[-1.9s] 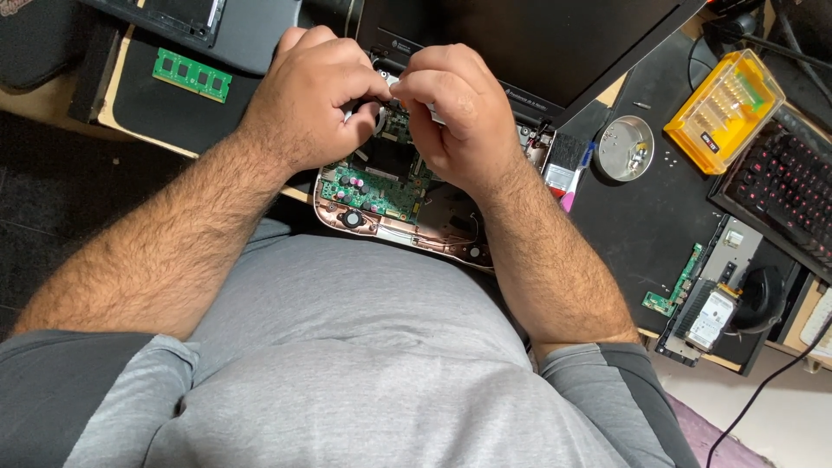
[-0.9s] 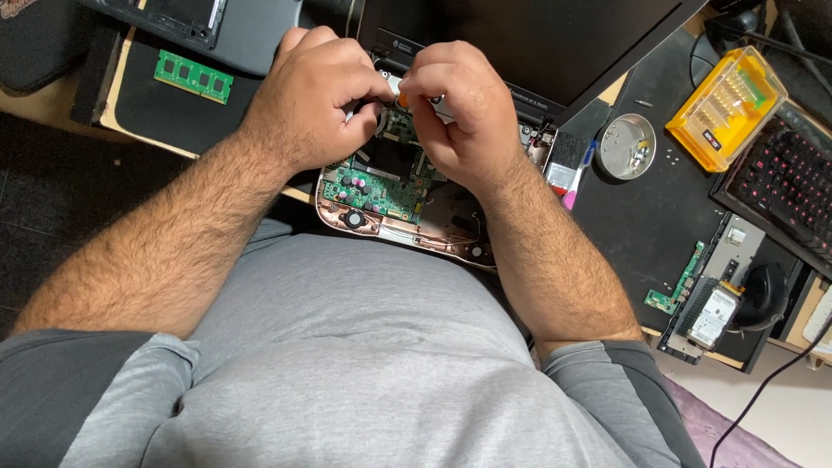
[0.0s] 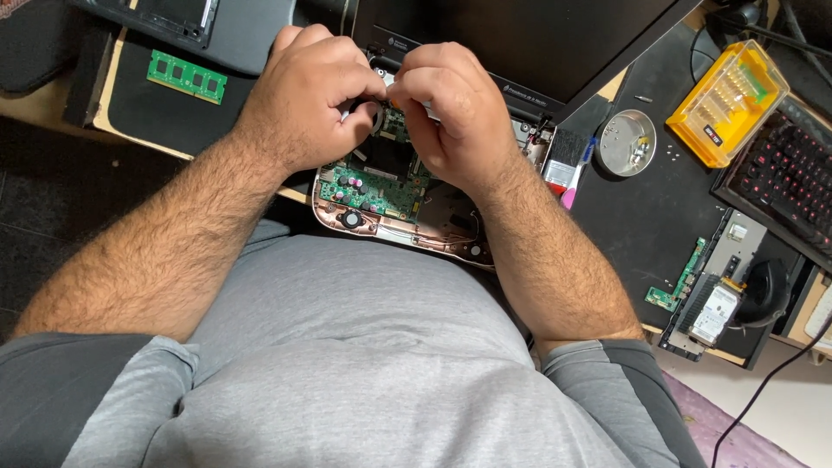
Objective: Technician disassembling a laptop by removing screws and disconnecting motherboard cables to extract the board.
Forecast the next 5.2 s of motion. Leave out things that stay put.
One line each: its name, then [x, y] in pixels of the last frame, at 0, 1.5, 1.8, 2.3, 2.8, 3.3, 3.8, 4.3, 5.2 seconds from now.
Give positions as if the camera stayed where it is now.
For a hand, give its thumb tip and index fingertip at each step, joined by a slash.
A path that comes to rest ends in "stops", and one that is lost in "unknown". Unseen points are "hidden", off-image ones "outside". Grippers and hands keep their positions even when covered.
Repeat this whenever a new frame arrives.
small orange-handled screwdriver: [406, 101] [407, 98] [409, 99] [407, 96] [416, 92] [418, 95] stops
right hand: [408, 87]/[396, 92] [417, 86]/[405, 93] [424, 88]/[407, 96] [419, 84]/[406, 91] [430, 79]/[420, 78] [426, 83]/[420, 83] [429, 88]/[416, 97] [417, 93]/[407, 98] [422, 93]/[397, 81]

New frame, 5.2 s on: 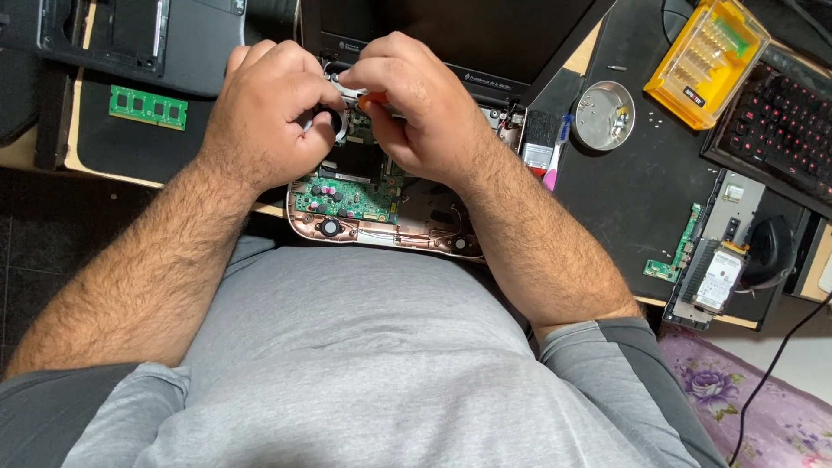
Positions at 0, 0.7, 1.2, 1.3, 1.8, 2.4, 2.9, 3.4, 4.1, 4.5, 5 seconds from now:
small orange-handled screwdriver: [374, 99] [369, 107] [372, 107] [372, 108] [377, 107] [379, 110] [388, 102] [389, 101] [398, 101] [393, 111] [386, 127]
left hand: [324, 120]/[339, 111] [322, 116]/[339, 107] [323, 116]/[339, 106] [323, 116]/[340, 106] [324, 117]/[341, 106] [325, 118]/[340, 107] [324, 116]/[339, 110] [328, 117]/[339, 110] [332, 164]/[295, 148] [290, 129]/[289, 137] [308, 146]/[309, 138]
right hand: [374, 92]/[344, 85] [364, 95]/[353, 98] [387, 111]/[351, 99] [368, 115]/[352, 99] [377, 104]/[347, 95] [369, 103]/[351, 102] [365, 106]/[361, 94] [364, 101]/[362, 91] [386, 103]/[380, 103] [425, 142]/[404, 139] [392, 130]/[365, 117]

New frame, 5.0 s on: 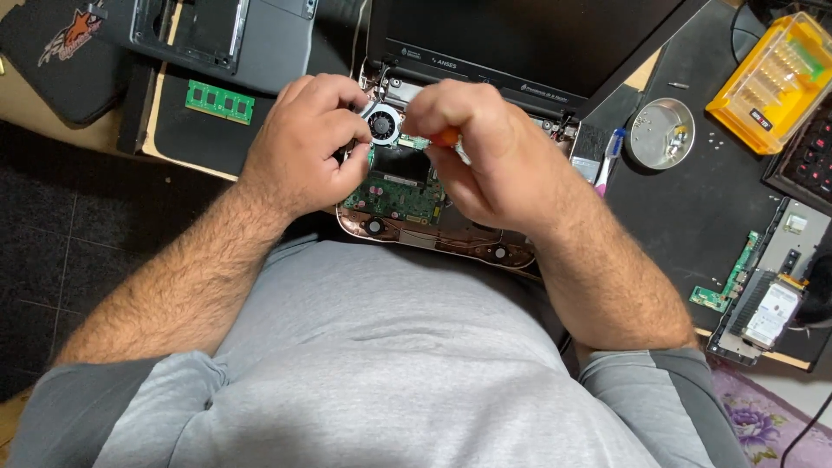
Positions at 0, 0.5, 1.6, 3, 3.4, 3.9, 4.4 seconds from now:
small orange-handled screwdriver: [445, 137] [391, 132] [355, 145] hidden hidden hidden [381, 154]
left hand: [361, 148]/[364, 141] [356, 154]/[359, 142] [368, 148]/[356, 134] [389, 149]/[353, 149] [388, 148]/[377, 154] [385, 133]/[353, 149] [401, 142]/[369, 148]
right hand: [450, 139]/[426, 126] [395, 139]/[376, 122] [343, 149]/[330, 121] [365, 162]/[336, 145] [362, 158]/[347, 151] [366, 155]/[349, 144] [360, 161]/[360, 149]

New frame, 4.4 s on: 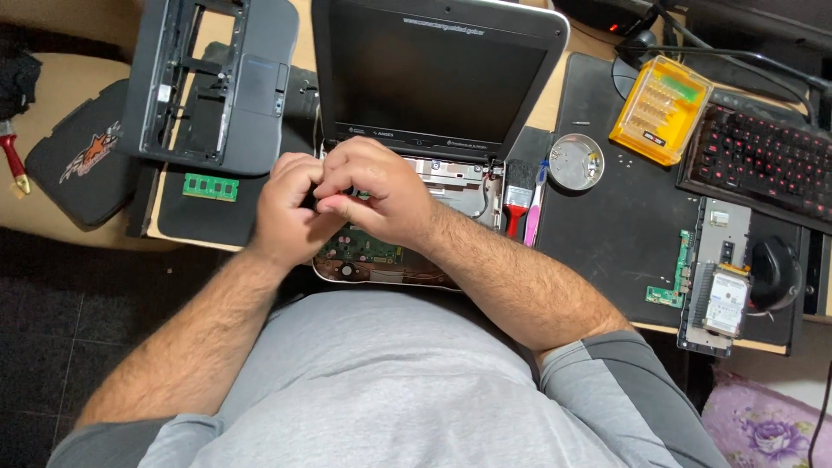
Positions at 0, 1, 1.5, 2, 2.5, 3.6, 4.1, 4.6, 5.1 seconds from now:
small orange-handled screwdriver: [333, 199] hidden hidden hidden hidden [317, 190] stops
left hand: [353, 191]/[329, 199] [344, 198]/[331, 210] [354, 194]/[321, 201] [346, 196]/[315, 204] [339, 200]/[323, 214] [346, 194]/[324, 187] [339, 199]/[330, 188] [332, 193]/[334, 190] [337, 200]/[324, 184]
right hand: [316, 206]/[316, 197] [315, 204]/[302, 196] [315, 205]/[302, 193] [317, 206]/[300, 192] [310, 206]/[299, 198] [315, 196]/[296, 181] [314, 199]/[294, 177] [317, 184]/[295, 180] [310, 198]/[302, 188]

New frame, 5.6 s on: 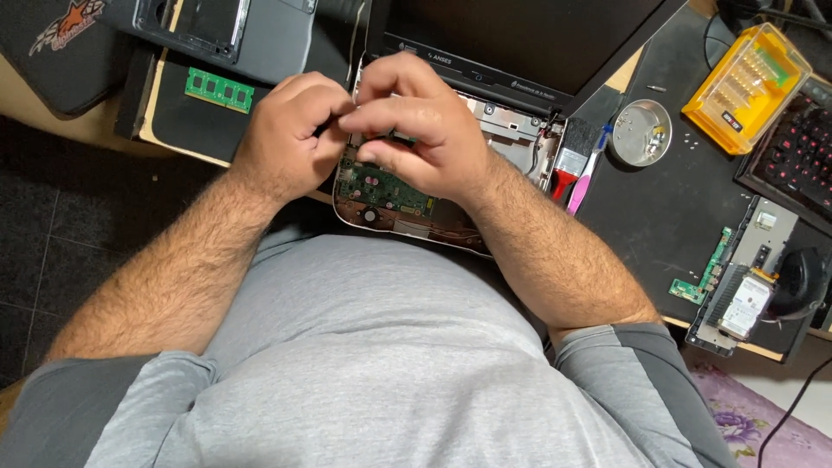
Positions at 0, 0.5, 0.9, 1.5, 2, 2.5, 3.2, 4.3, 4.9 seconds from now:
small orange-handled screwdriver: [369, 125] [369, 129] [363, 133] [428, 101] [416, 98] [401, 55] [364, 61] stops
left hand: [333, 123]/[346, 120] [348, 118]/[351, 121] [358, 122]/[360, 96] [356, 154]/[362, 101] [360, 142]/[363, 90] [359, 128]/[353, 90] [321, 96]/[339, 69] [352, 107]/[349, 85] [375, 86]/[358, 85]
right hand: [362, 142]/[344, 122] [372, 120]/[336, 114] [373, 123]/[343, 117] [448, 70]/[421, 68] [425, 124]/[403, 95] [383, 51]/[403, 44] [351, 56]/[365, 55] [347, 66]/[359, 58] [359, 69]/[343, 52]

